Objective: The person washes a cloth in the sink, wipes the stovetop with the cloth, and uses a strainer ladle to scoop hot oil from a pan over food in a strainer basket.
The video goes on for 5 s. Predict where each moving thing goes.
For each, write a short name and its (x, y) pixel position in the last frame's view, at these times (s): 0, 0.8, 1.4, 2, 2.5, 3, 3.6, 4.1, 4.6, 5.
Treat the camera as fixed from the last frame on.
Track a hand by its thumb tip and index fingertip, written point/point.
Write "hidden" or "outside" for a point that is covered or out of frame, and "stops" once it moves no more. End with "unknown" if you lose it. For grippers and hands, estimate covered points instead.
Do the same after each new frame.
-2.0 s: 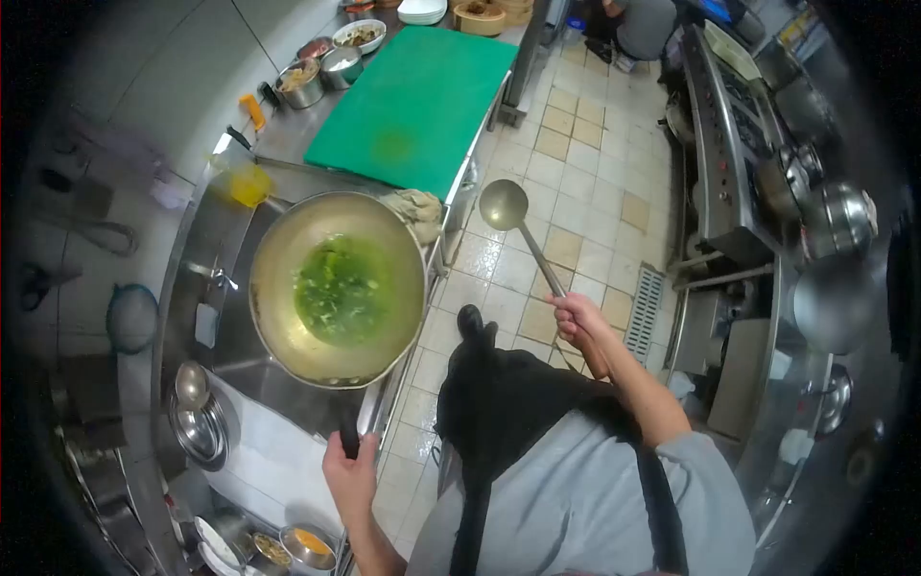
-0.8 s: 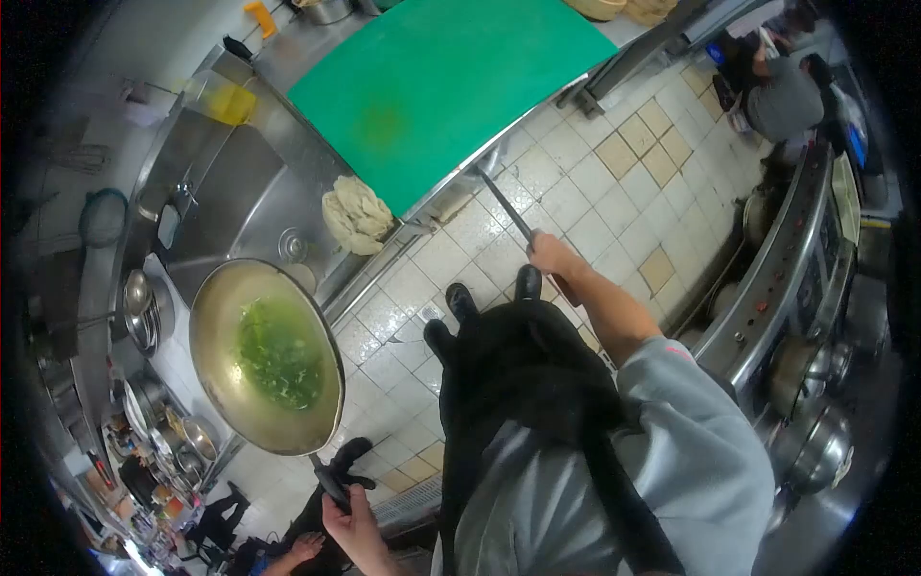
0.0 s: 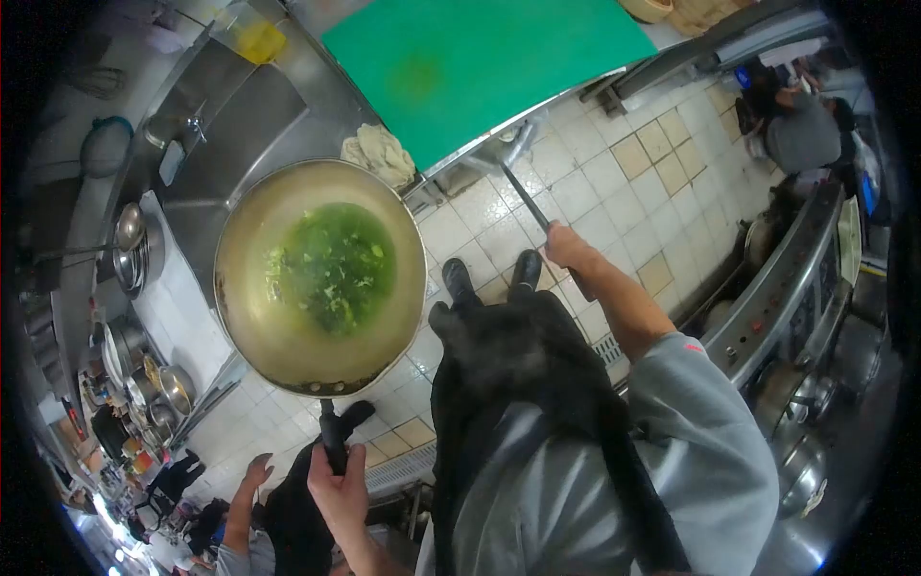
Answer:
metal wok with black handle: (321, 279) (506, 238) (558, 165) (548, 198) (510, 131) (301, 150) (230, 193) (345, 409) (387, 521) (417, 560)
long metal ladle with wooden handle: (527, 200) (616, 254) (643, 274) (630, 263) (663, 246) (623, 134) (468, 59) (458, 136) (358, 428) (331, 512)
left hand: (357, 450)/(346, 454) (467, 378)/(449, 381) (523, 256)/(508, 260) (492, 302)/(475, 295) (498, 319)/(476, 321) (332, 346)/(319, 364) (317, 372)/(310, 397) (502, 450)/(507, 465) (479, 522)/(488, 524) (488, 554)/(499, 553)
right hand: (550, 244)/(554, 236) (631, 324)/(633, 321) (641, 349)/(643, 347) (629, 323)/(629, 326) (666, 310)/(665, 314) (653, 251)/(653, 246) (582, 167)/(581, 159) (602, 171)/(589, 165) (452, 411)/(447, 405) (372, 490)/(375, 494)

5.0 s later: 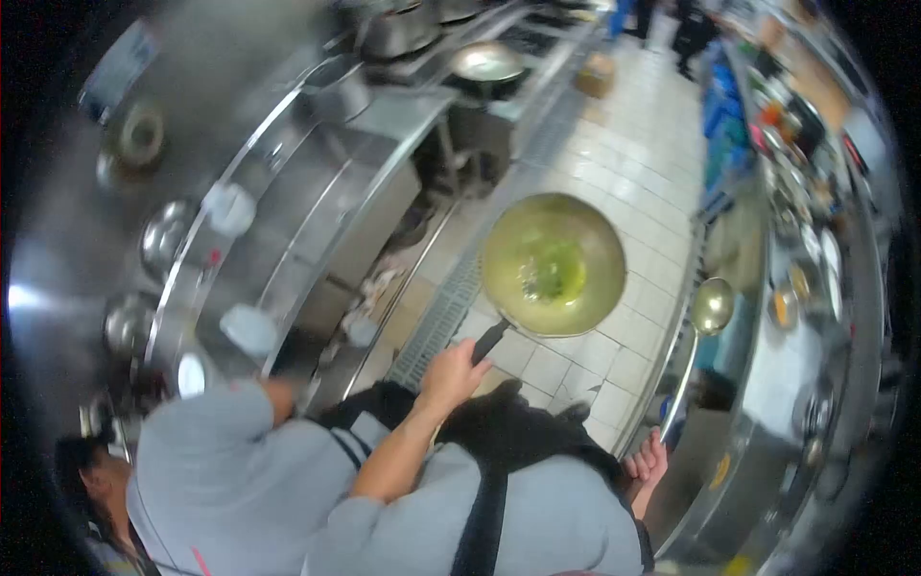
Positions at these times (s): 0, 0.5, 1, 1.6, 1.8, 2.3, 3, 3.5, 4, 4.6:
metal wok with black handle: (553, 265) (478, 169) (385, 156) (338, 171) (327, 186) (331, 209) (342, 198) stops
long metal ladle with wooden handle: (689, 369) (605, 200) (490, 109) (444, 94) (416, 96) (344, 147) (345, 172) (323, 140) (346, 126) hidden
left hand: (489, 361)/(469, 358) (456, 254)/(437, 265) (394, 206)/(383, 216) (354, 188)/(346, 202) (343, 201)/(333, 215) (328, 222)/(323, 233) (267, 150)/(277, 152) (278, 149)/(285, 149) (268, 174)/(275, 168) (262, 159)/(274, 153)
right hand: (659, 439)/(656, 432) (620, 271)/(620, 272) (526, 156)/(531, 159) (488, 120)/(489, 117) (458, 107)/(459, 107) (372, 143)/(378, 144) (366, 173)/(375, 175) (327, 149)/(331, 153) (268, 165)/(270, 171) (259, 158)/(261, 164)

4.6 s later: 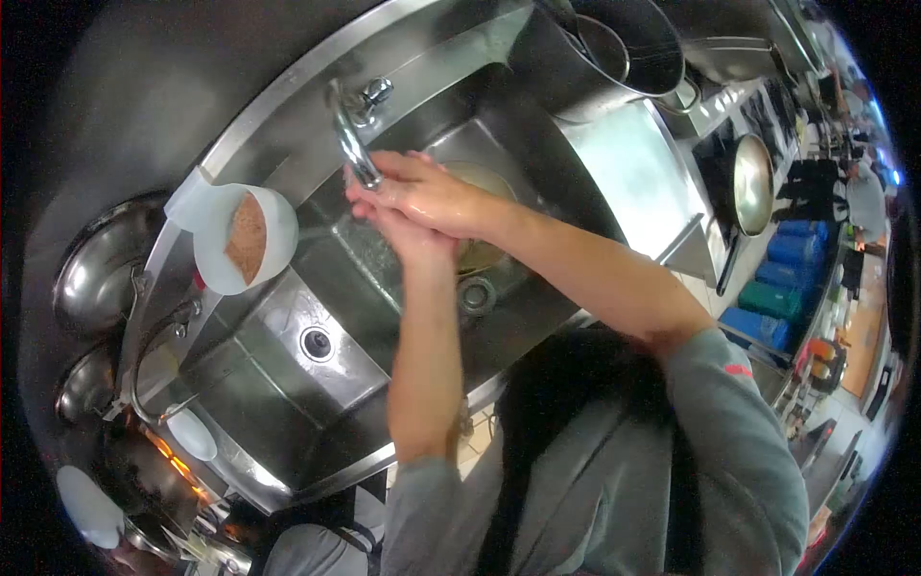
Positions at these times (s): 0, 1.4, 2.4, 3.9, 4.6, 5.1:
pale yellow cloth: hidden (800, 129) (800, 129) (800, 129) (821, 146) (847, 224)
left hand: (365, 173)/(404, 157) (714, 271)/(711, 260) (806, 264)/(807, 252) (827, 163)/(825, 154) (825, 154)/(823, 151) (852, 227)/(850, 221)
right hand: (364, 186)/(354, 174) (695, 392)/(689, 387) (746, 351)/(741, 350) (787, 279)/(782, 280) (802, 252)/(797, 253) (798, 226)/(794, 224)

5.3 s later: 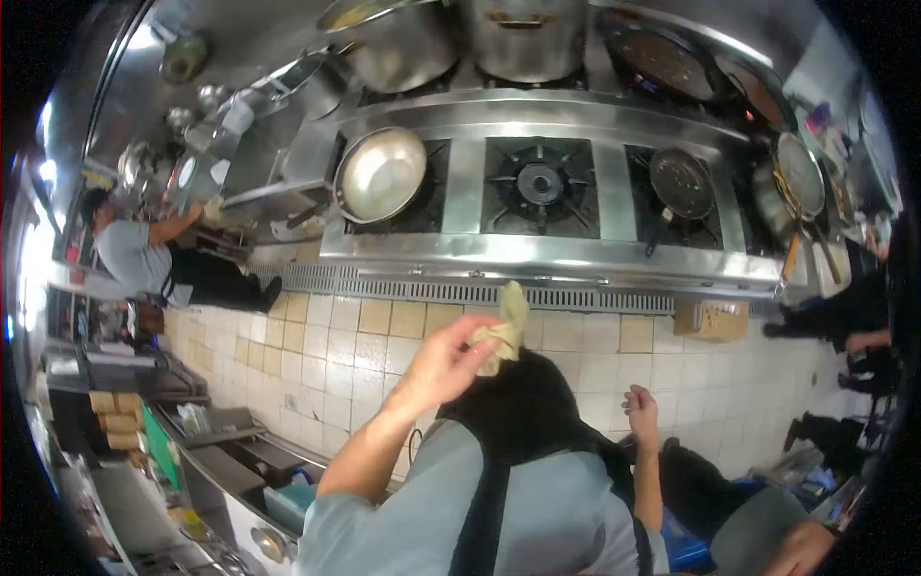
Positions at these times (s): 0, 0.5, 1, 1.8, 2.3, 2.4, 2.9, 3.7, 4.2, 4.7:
pale yellow cloth: (502, 330) (309, 341) (259, 301) (231, 244) (257, 156) (276, 159) (304, 161) (292, 168) (312, 156) (285, 149)
left hand: (495, 343)/(497, 327) (294, 335)/(297, 329) (247, 295)/(248, 290) (206, 280)/(208, 278) (204, 239)/(207, 237) (204, 230)/(208, 227) (207, 225)/(211, 225) (258, 177)/(260, 173) (266, 200)/(271, 195) (259, 204)/(263, 198)
right hand: (631, 395)/(630, 389) (446, 351)/(447, 345) (298, 311)/(297, 288) (228, 238)/(222, 234) (249, 149)/(254, 137) (271, 158)/(276, 143) (297, 167)/(299, 147) (284, 171)/(290, 158) (301, 156)/(310, 148) (277, 144)/(286, 140)

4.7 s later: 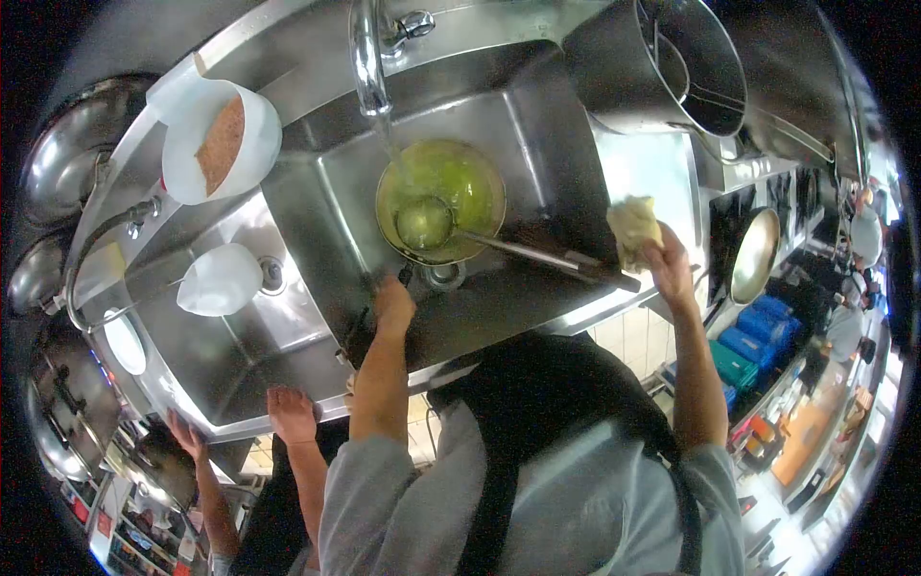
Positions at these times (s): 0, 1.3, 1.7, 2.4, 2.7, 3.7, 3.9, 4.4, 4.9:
metal wok with black handle: (440, 200) (466, 203) stops
pale yellow cloth: (633, 230) (431, 120) (435, 98) (398, 159) (412, 136) (402, 102) (333, 114) (431, 143) (457, 164)
left hand: (405, 299)/(392, 279) (436, 95)/(438, 80) (421, 182)/(413, 164) (388, 136)/(386, 107) (389, 118)/(386, 98) (352, 117)/(359, 97) (364, 90)/(366, 86) (418, 96)/(410, 91) (462, 115)/(449, 117)
right hand: (648, 239)/(646, 217) (418, 137)/(410, 113) (485, 41)/(458, 45) (381, 89)/(369, 91) (420, 64)/(392, 70) (385, 147)/(404, 86) (387, 158)/(395, 89) (430, 114)/(398, 134) (414, 185)/(413, 169)

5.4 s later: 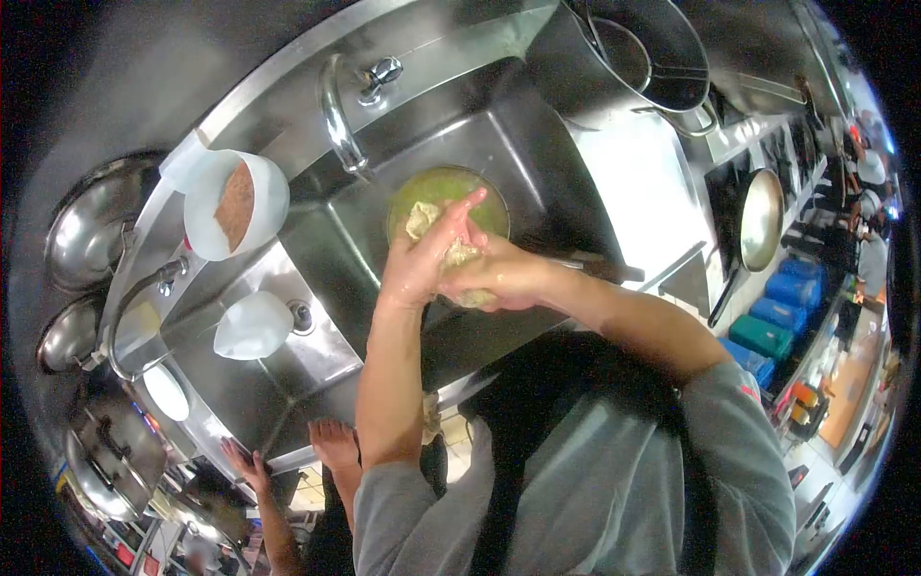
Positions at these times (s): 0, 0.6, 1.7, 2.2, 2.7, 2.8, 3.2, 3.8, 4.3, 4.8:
pale yellow cloth: (448, 248) (345, 178) (428, 212) (473, 253) (454, 308) (451, 292) (437, 263) (471, 276) (505, 251) (534, 247)
left hand: (459, 213)/(472, 226) (303, 179)/(323, 160) (409, 150)/(415, 165) (477, 226)/(496, 223) (411, 361)/(475, 319) (460, 307)/(474, 311) (468, 230)/(474, 266) (438, 243)/(454, 271) (400, 265)/(430, 260) (413, 185)/(413, 172)
right hand: (441, 280)/(431, 258) (368, 213)/(354, 160) (402, 213)/(401, 211) (463, 272)/(463, 271) (471, 312)/(447, 341) (461, 337)/(442, 318) (445, 295)/(437, 266) (467, 290)/(462, 238) (516, 259)/(521, 236) (537, 264)/(550, 241)

